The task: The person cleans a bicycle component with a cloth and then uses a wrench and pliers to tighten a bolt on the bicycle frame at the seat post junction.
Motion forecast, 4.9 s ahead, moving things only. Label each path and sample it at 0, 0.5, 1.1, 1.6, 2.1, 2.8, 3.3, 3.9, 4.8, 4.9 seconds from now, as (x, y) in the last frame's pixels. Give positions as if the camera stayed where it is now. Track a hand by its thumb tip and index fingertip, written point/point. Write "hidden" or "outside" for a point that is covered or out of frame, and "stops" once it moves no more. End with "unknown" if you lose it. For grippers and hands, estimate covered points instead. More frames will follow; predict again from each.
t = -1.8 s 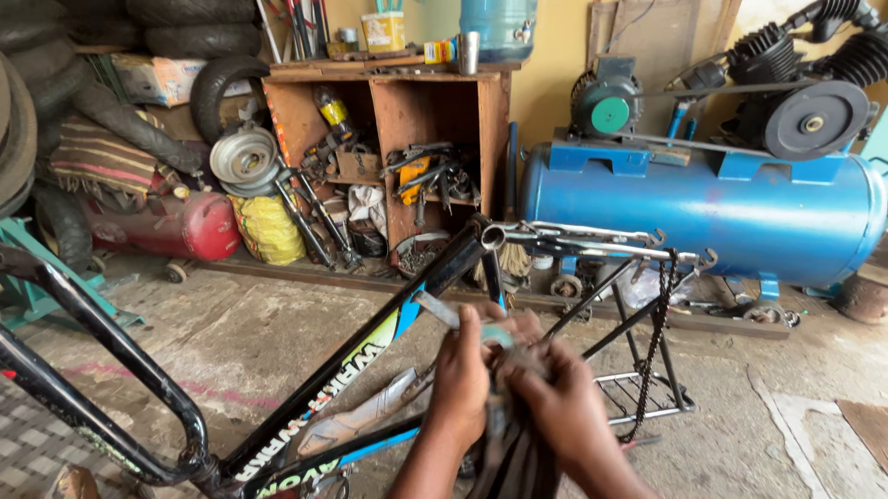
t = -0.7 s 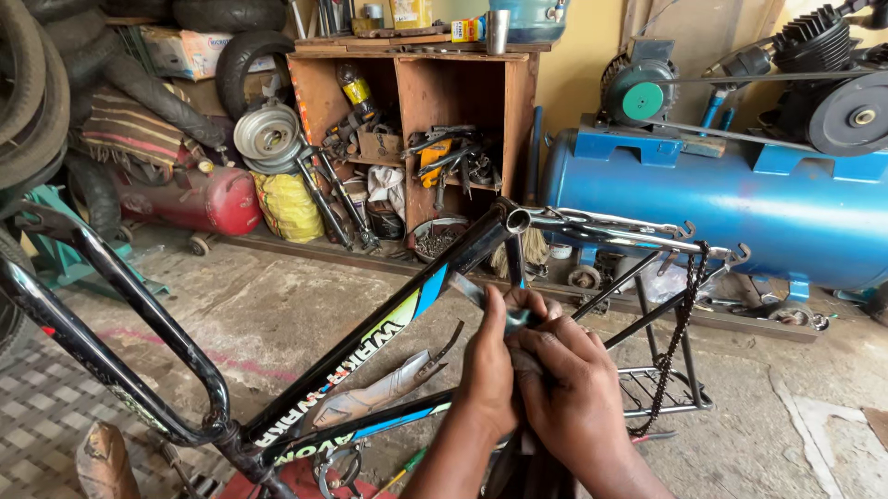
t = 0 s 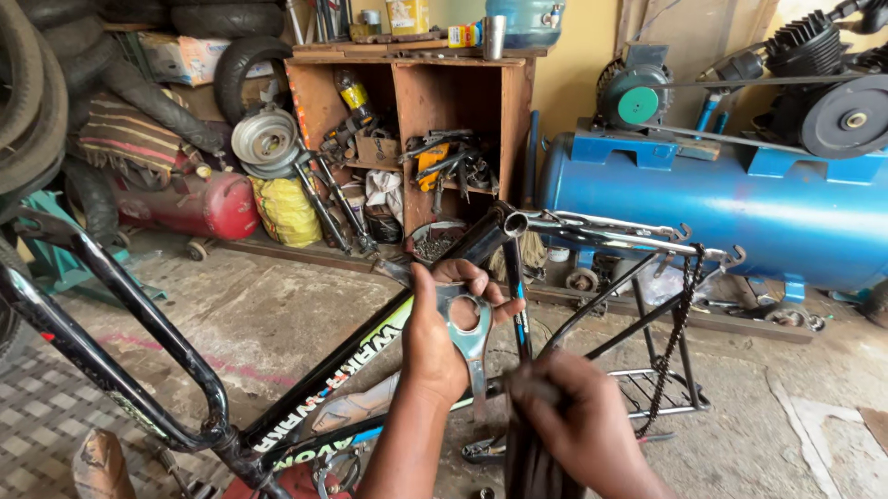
metal bracket with round hole: (465, 317) (488, 312) (506, 310) (513, 316) (502, 322) (488, 331) (490, 335) (527, 308) (501, 312) (499, 311)
dark cleaning cloth: (534, 444) (549, 428) (552, 445) (549, 435) (574, 421) (519, 462) (508, 460) (546, 462) (494, 388) (496, 399)
left hand: (412, 262)/(470, 274) (508, 304)/(563, 313) (522, 314)/(563, 340) (487, 300)/(565, 300) (535, 321)/(562, 321) (445, 270)/(511, 268) (434, 277)/(488, 303) (475, 278)/(528, 290) (453, 268)/(502, 278) (445, 267)/(496, 276)
right hand: (523, 409)/(511, 394) (560, 332)/(563, 327) (556, 343)/(555, 341) (551, 341)/(557, 336) (566, 318)/(582, 320) (500, 400)/(489, 371) (503, 388)/(495, 369) (554, 356)/(553, 342) (517, 351)/(514, 333) (519, 352)/(518, 340)

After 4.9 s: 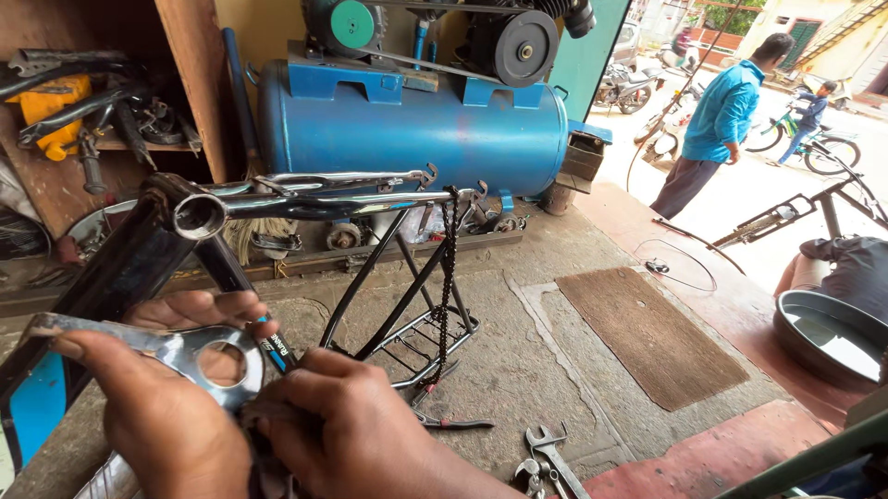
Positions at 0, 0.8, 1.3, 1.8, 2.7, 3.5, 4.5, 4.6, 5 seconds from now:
metal bracket with round hole: (218, 365) (205, 373) (187, 394) (205, 390) (233, 385) (182, 391) (229, 248) (223, 235) (204, 240)
dark cleaning cloth: (271, 450) (257, 452) (352, 408) (368, 491) (468, 405) stops
black bicycle frame: (39, 388) (39, 388) (39, 388) (39, 388) (39, 388) (39, 388) (39, 388) (4, 435) outside
left hand: (56, 337)/(197, 305) (57, 351)/(188, 318) outside/(152, 287) (283, 344)/(336, 318) (173, 317)/(195, 310) (144, 351)/(140, 344) (185, 322)/(167, 306) (197, 315)/(174, 289) (162, 257)/(157, 256)
right hand: (268, 429)/(261, 409) (253, 440)/(236, 417) (388, 321)/(375, 299) (322, 369)/(308, 290) (423, 346)/(421, 331) outside (268, 260)/(268, 276) (256, 246)/(254, 258) (244, 226)/(251, 222)

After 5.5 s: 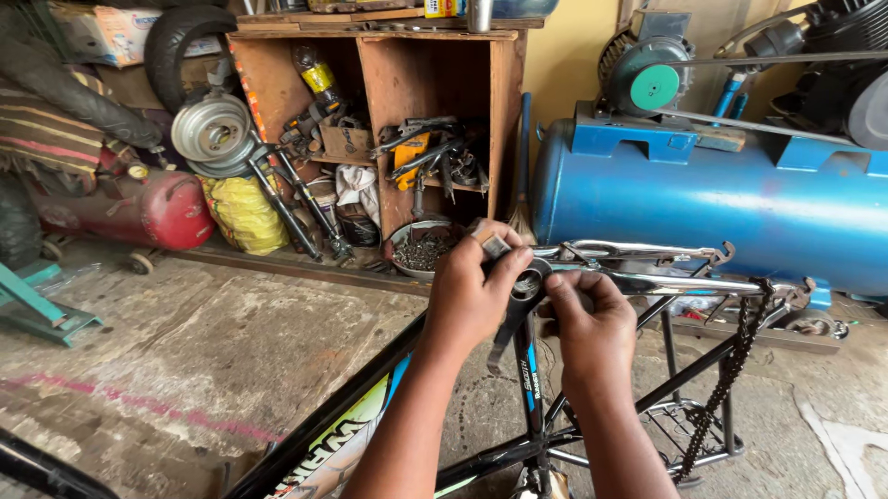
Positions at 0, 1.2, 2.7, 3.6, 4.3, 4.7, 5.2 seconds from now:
metal bracket with round hole: (523, 287) (548, 288) (610, 313) (519, 281) (520, 279) (518, 272) (520, 270)
threaded metal bearing cup: hidden hidden hidden (598, 288) (579, 301) (535, 294) (539, 287)
black bicycle frame: (397, 371) (375, 394) (380, 373) stops
left hand: (528, 248)/(515, 244) (441, 240)/(489, 235) (448, 238)/(491, 249) (524, 247)/(522, 243) (522, 248)/(524, 250) stops
right hand: (554, 281)/(554, 283) (607, 290)/(606, 279) (641, 279)/(646, 270) (613, 292)/(610, 262) (555, 320)/(579, 282) (516, 312)/(546, 282) (512, 301)/(545, 283)

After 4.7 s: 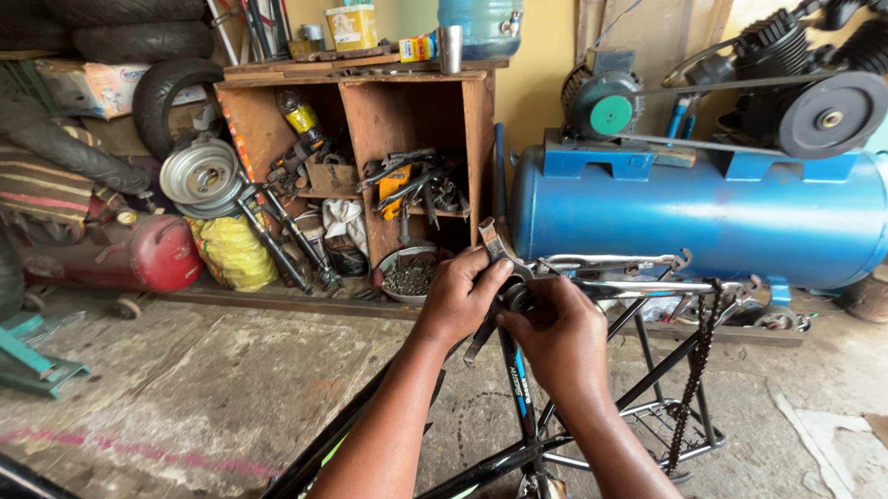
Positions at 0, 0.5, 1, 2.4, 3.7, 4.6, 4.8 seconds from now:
right hand: (506, 315)/(530, 287) (501, 306)/(530, 288) (506, 310)/(515, 279) (526, 292)/(528, 278) (508, 302)/(536, 273) (503, 315)/(521, 274) (502, 307)/(526, 292)

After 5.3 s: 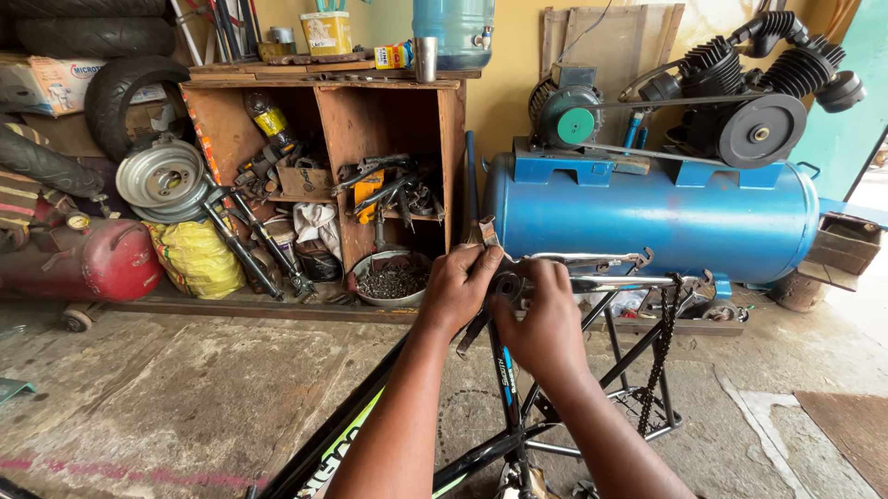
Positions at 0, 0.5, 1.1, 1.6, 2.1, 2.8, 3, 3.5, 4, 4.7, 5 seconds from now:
left hand: (498, 246)/(499, 256) (495, 244)/(497, 255) (489, 239)/(496, 260) (486, 237)/(512, 247) (488, 237)/(511, 247) (476, 232)/(509, 248) (476, 233)/(510, 248) (480, 237)/(511, 249) (487, 234)/(513, 250) stops
right hand: (495, 299)/(510, 268) (499, 284)/(521, 281) (495, 295)/(507, 270) (498, 283)/(524, 278) (499, 294)/(503, 261) (496, 294)/(508, 265) (498, 285)/(520, 279) (496, 297)/(520, 266) (504, 289)/(522, 273) stops

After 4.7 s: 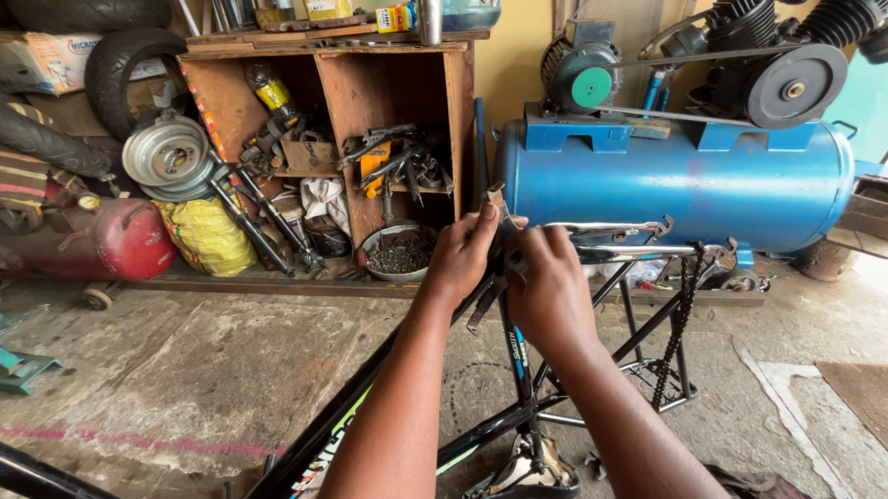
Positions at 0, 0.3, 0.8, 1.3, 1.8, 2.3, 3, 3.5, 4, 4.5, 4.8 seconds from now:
long-handled pliers: hidden hidden hidden hidden hidden hidden (615, 482) (615, 482) (613, 448) (614, 471) (643, 442)
black bicycle frame: (395, 337) (395, 337) (395, 337) (395, 337) (395, 337) (401, 357) (405, 348) (421, 350) (404, 348) (408, 336) (411, 333)
left hand: (491, 202)/(519, 219) (492, 200)/(520, 218) (489, 203)/(515, 217) (491, 204)/(512, 220) (492, 207)/(503, 231) (479, 263)/(466, 233) (434, 354)/(383, 329) (439, 347)/(401, 333) (421, 346)/(392, 330) (417, 337)/(384, 324) (417, 338)/(383, 324)
right hand: (507, 267)/(526, 246) (509, 257)/(530, 245) (503, 258)/(526, 238) (500, 262)/(523, 250) (565, 224)/(553, 239) (743, 239)/(668, 197) outside/(466, 486) outside/(517, 486) (616, 486)/(611, 448) (605, 473)/(598, 458) (614, 440)/(619, 410)

